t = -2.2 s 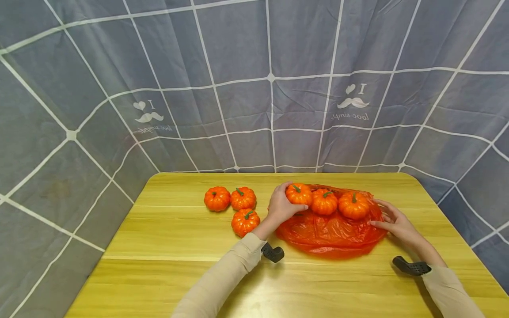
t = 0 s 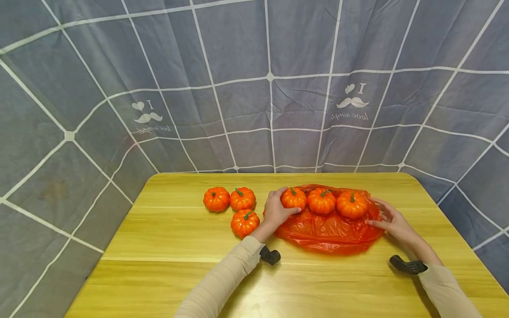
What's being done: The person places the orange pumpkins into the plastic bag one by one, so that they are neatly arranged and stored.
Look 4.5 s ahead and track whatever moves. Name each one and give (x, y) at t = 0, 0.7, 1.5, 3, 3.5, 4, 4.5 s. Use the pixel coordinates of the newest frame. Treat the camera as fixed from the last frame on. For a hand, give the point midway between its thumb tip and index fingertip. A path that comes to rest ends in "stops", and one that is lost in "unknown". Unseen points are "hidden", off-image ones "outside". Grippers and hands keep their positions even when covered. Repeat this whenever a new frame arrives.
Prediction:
left hand: (292, 198) (289, 197) (269, 197) (203, 197) (206, 198) (212, 197) (214, 197)

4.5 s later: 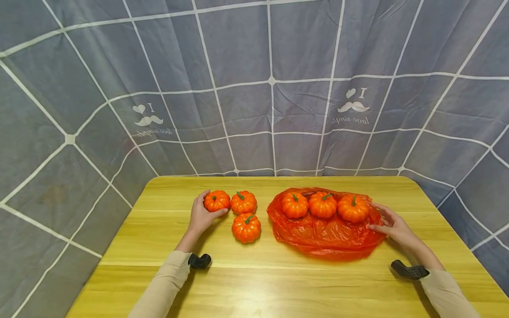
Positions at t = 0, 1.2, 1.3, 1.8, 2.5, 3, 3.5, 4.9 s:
small orange pumpkin: (217, 201) (215, 202) (214, 202) (215, 201) (232, 194) (258, 196) (283, 202) (339, 220)
left hand: (215, 200) (212, 201) (211, 201) (212, 199) (230, 193) (257, 195) (283, 201) (341, 219)

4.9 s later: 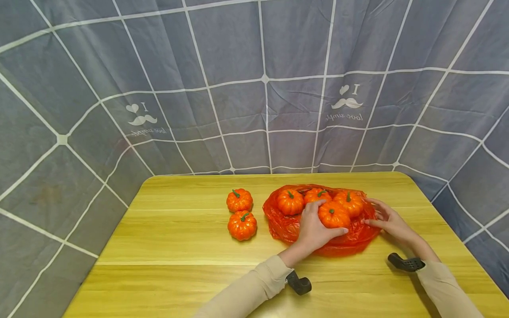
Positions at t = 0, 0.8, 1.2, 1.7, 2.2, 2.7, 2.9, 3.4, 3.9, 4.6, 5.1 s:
small orange pumpkin: (333, 216) (348, 224) stops
left hand: (335, 215) (348, 225) (349, 228) (347, 228) (346, 229) (341, 227) (337, 225) (318, 220) (290, 215) (251, 217) (242, 222)

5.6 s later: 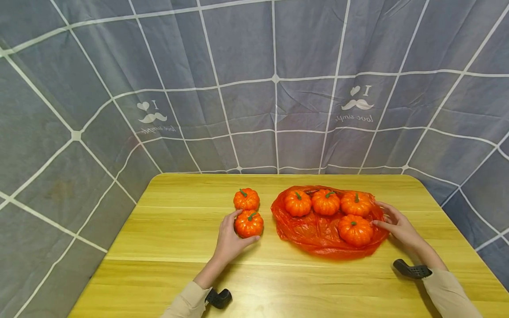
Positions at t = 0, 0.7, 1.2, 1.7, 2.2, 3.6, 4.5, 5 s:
small orange pumpkin: (249, 224) (250, 224) (250, 225) (258, 226) (274, 221) (323, 219) (325, 225) (326, 228)
left hand: (248, 224) (248, 225) (249, 226) (258, 226) (274, 222) (322, 219) (324, 226) (323, 228)

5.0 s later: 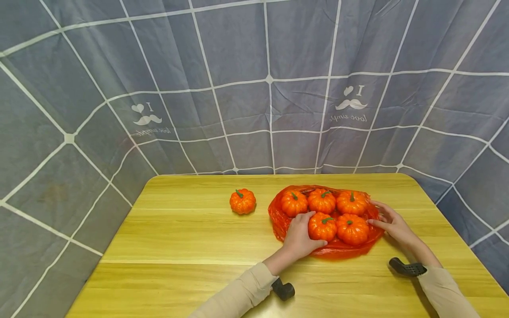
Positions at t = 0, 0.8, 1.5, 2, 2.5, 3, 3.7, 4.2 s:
left hand: (319, 227) (304, 225) (256, 212) (237, 202) (236, 202) (239, 202) stops

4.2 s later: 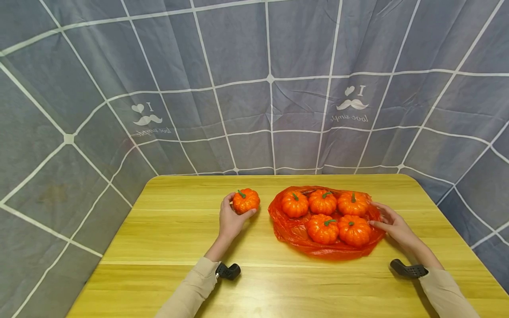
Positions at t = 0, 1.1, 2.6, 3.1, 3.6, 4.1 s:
small orange pumpkin: (246, 201) (263, 210) (292, 226) stops
left hand: (242, 202) (260, 212) (290, 226) stops

